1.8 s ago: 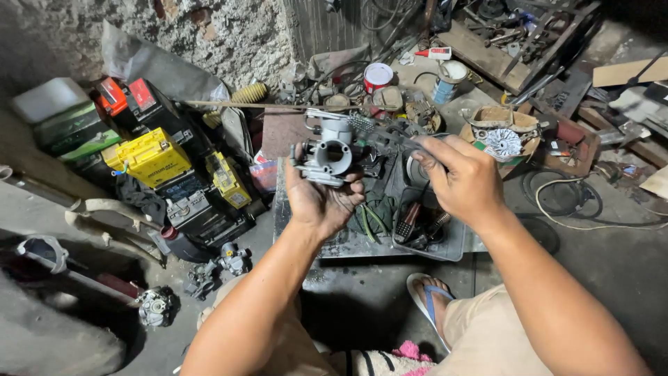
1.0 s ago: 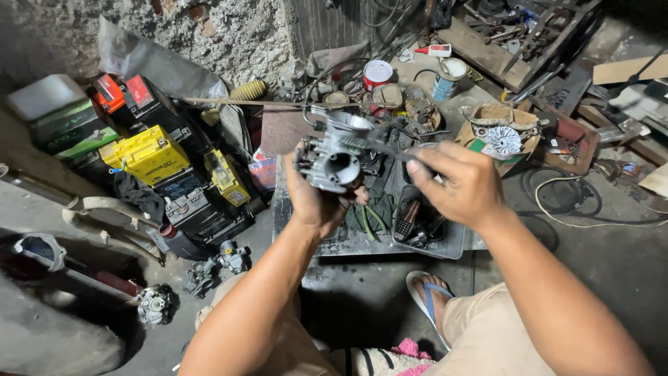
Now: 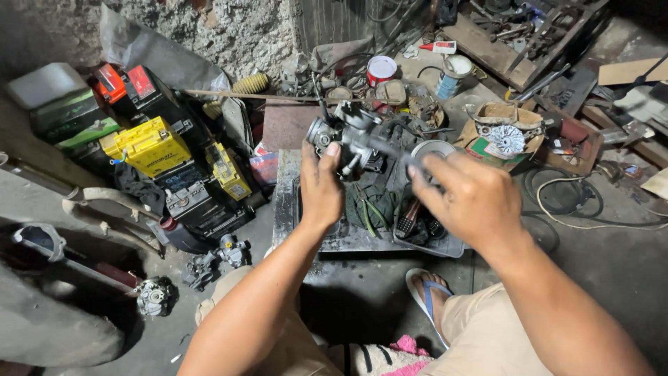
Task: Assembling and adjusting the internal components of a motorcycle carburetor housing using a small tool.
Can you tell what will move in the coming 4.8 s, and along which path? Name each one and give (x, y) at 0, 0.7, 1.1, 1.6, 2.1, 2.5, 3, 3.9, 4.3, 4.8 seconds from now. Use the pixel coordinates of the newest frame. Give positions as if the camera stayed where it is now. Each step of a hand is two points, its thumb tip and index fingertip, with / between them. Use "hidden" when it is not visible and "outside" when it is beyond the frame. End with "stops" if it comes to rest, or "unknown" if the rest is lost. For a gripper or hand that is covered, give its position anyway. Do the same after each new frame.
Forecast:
silver metal carburetor body: (342, 136) (339, 137) (337, 135) (336, 135) (338, 134) (345, 135) (361, 162) (352, 150) (354, 151) (369, 152)
small wire brush with dark handle: (402, 158) (402, 169) (386, 172) (387, 161) (393, 172) (414, 140) (402, 162) (408, 163) (398, 164) (417, 142)
left hand: (334, 146)/(312, 142) (331, 159)/(313, 139) (336, 156)/(311, 141) (335, 153)/(309, 135) (333, 150)/(309, 131) (347, 147)/(318, 131) (388, 183)/(344, 142) (378, 177)/(319, 114) (377, 180)/(319, 113) (389, 191)/(335, 118)
right hand: (413, 174)/(425, 167) (413, 187)/(419, 176) (391, 195)/(396, 182) (391, 181)/(397, 172) (399, 193)/(403, 181) (438, 162)/(440, 156) (409, 168)/(430, 165) (424, 179)/(439, 174) (413, 180)/(426, 172) (423, 157)/(438, 154)

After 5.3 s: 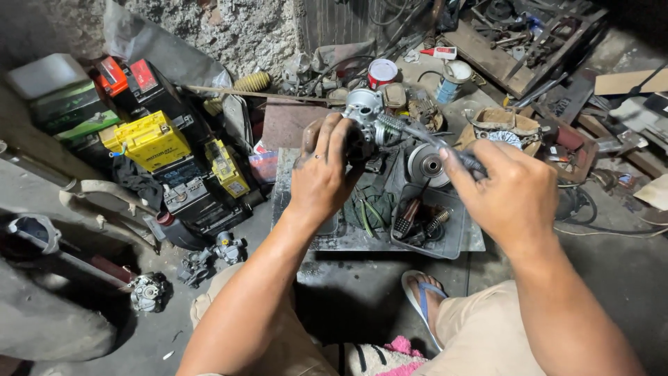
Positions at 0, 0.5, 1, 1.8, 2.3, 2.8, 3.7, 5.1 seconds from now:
silver metal carburetor body: (363, 121) (364, 120) (355, 113) (380, 131) (356, 118) (361, 130) (340, 135) (346, 144)
small wire brush with dark handle: (430, 141) (438, 139) (445, 130) (440, 132) (472, 110) (414, 132) (427, 128) (407, 149)
left hand: (356, 162)/(346, 118) (359, 157)/(345, 123) (349, 152)/(327, 119) (368, 159)/(363, 136) (360, 163)/(318, 122) (350, 135)/(349, 136) (306, 132)/(358, 142) (316, 137)/(362, 153)
right hand: (446, 152)/(470, 159) (454, 154)/(475, 163) (462, 145)/(480, 149) (453, 147)/(466, 147) (482, 127)/(489, 131) (434, 148)/(436, 143) (443, 136)/(444, 133) (421, 158)/(419, 153)

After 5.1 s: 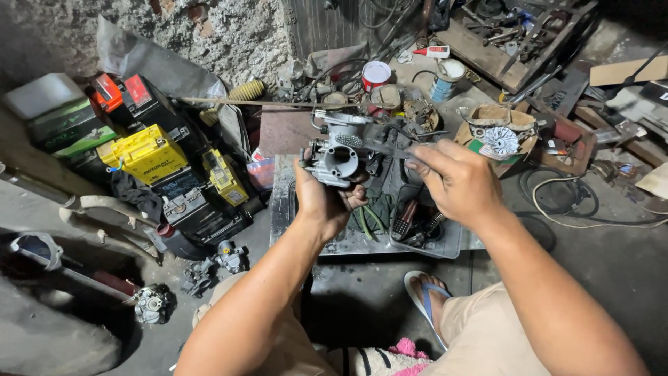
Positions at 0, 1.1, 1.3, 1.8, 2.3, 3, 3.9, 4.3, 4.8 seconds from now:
silver metal carburetor body: (337, 149) (331, 148) (330, 149) (334, 152) (333, 153) (327, 151) (344, 161) (341, 159) (332, 156)
small wire brush with dark handle: (397, 153) (413, 138) (400, 151) (414, 139) (415, 147) (408, 149) (417, 151) (417, 148) (411, 151)
left hand: (306, 144)/(353, 158) (304, 147)/(352, 161) (302, 146)/(351, 161) (308, 148)/(364, 161) (307, 152)/(369, 167) (306, 154)/(363, 161) (321, 161)/(374, 177) (320, 162)/(370, 176) (312, 158)/(367, 169)
right hand: (411, 161)/(409, 156) (423, 145)/(420, 141) (411, 156)/(408, 151) (423, 144)/(419, 141) (422, 145)/(423, 150) (418, 152)/(421, 150) (428, 147)/(428, 146) (429, 145)/(430, 144) (427, 153)/(432, 148)

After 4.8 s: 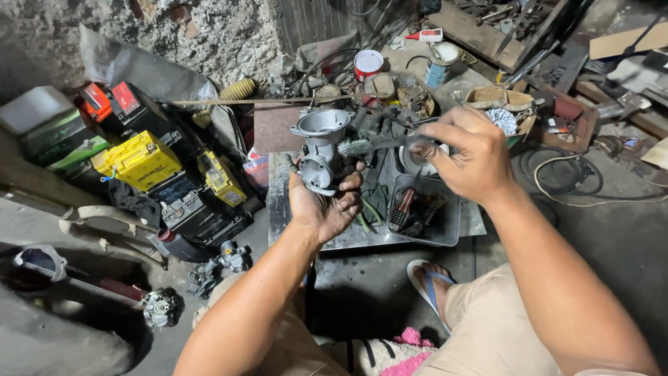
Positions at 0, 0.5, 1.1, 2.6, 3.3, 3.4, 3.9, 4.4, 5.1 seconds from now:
silver metal carburetor body: (320, 151) (319, 150) (318, 148) (337, 168) (329, 159) (327, 158) (328, 160) (319, 157) (322, 156)
small wire brush with dark handle: (397, 142) (397, 154) (407, 125) (414, 158) (420, 131) (420, 127) (418, 132) (411, 139) (411, 144)
left hand: (300, 155)/(357, 163) (295, 155)/(343, 164) (296, 150)/(352, 155) (305, 156)/(365, 177) (303, 155)/(368, 176) (302, 157)/(366, 176) (302, 157)/(366, 175) (298, 152)/(357, 168) (295, 155)/(349, 173)
right hand: (413, 142)/(418, 137) (410, 149)/(422, 144) (419, 132)/(427, 128) (420, 159)/(429, 152) (420, 135)/(426, 129) (419, 130)/(428, 126) (416, 135)/(428, 134) (417, 144)/(431, 139) (415, 149)/(432, 143)

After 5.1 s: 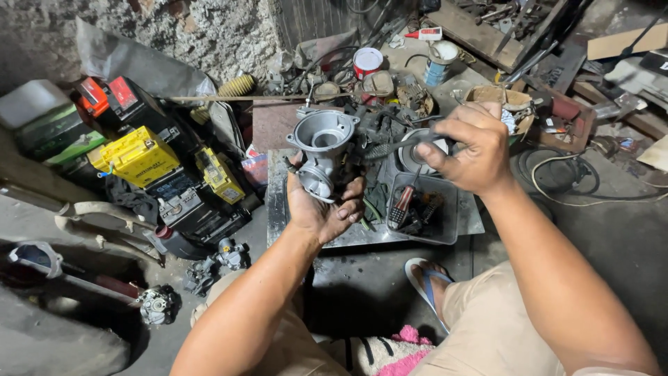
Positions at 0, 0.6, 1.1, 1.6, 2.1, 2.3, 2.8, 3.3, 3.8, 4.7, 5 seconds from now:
silver metal carburetor body: (323, 153) (324, 152) (349, 145) (332, 130) (332, 131) (331, 129) (333, 125) (330, 126) (321, 124) (312, 122) (321, 124)
small wire brush with dark handle: (412, 141) (410, 126) (417, 118) (421, 113) (388, 121) (386, 133) (389, 134) (388, 128) (408, 108) (392, 119) (379, 136)
left hand: (296, 151)/(350, 169) (298, 151)/(358, 167) (307, 132)/(354, 148) (355, 154)/(321, 129) (354, 157)/(293, 108) (353, 155)/(288, 106) (343, 159)/(295, 108) (341, 163)/(285, 109) (340, 156)/(278, 116) (337, 153)/(278, 123) (344, 154)/(284, 111)
right hand: (417, 146)/(434, 140) (411, 131)/(426, 130) (425, 123)/(435, 124) (428, 126)/(430, 121) (410, 144)/(406, 135) (410, 155)/(407, 144) (412, 157)/(410, 146) (408, 151)/(406, 140) (425, 133)/(418, 126) (411, 148)/(404, 143) (397, 158)/(397, 147)

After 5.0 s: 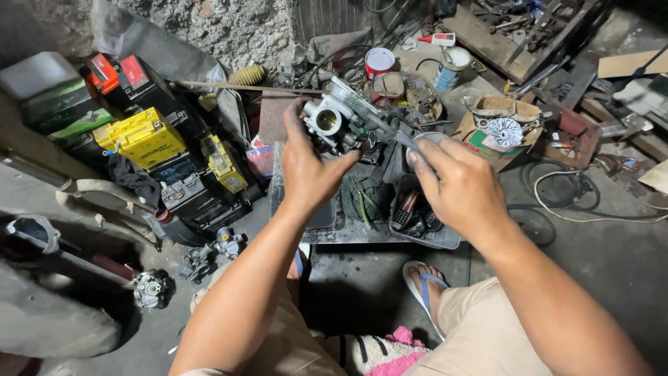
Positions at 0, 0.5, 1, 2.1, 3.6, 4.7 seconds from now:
silver metal carburetor body: (337, 117) (336, 116) (352, 124) (356, 124) (361, 121) (364, 120)
small wire brush with dark handle: (395, 133) (396, 129) (388, 139) (411, 129) (402, 160) (412, 147)
left hand: (357, 149)/(301, 100) (359, 152)/(303, 99) (364, 161)/(316, 99) (362, 162)/(327, 98) (358, 161)/(338, 103) (361, 163)/(337, 102)
right hand: (411, 157)/(411, 145) (420, 156)/(422, 145) (403, 165)/(403, 153) (431, 158)/(432, 149) (429, 187)/(427, 170) (443, 174)/(440, 155)

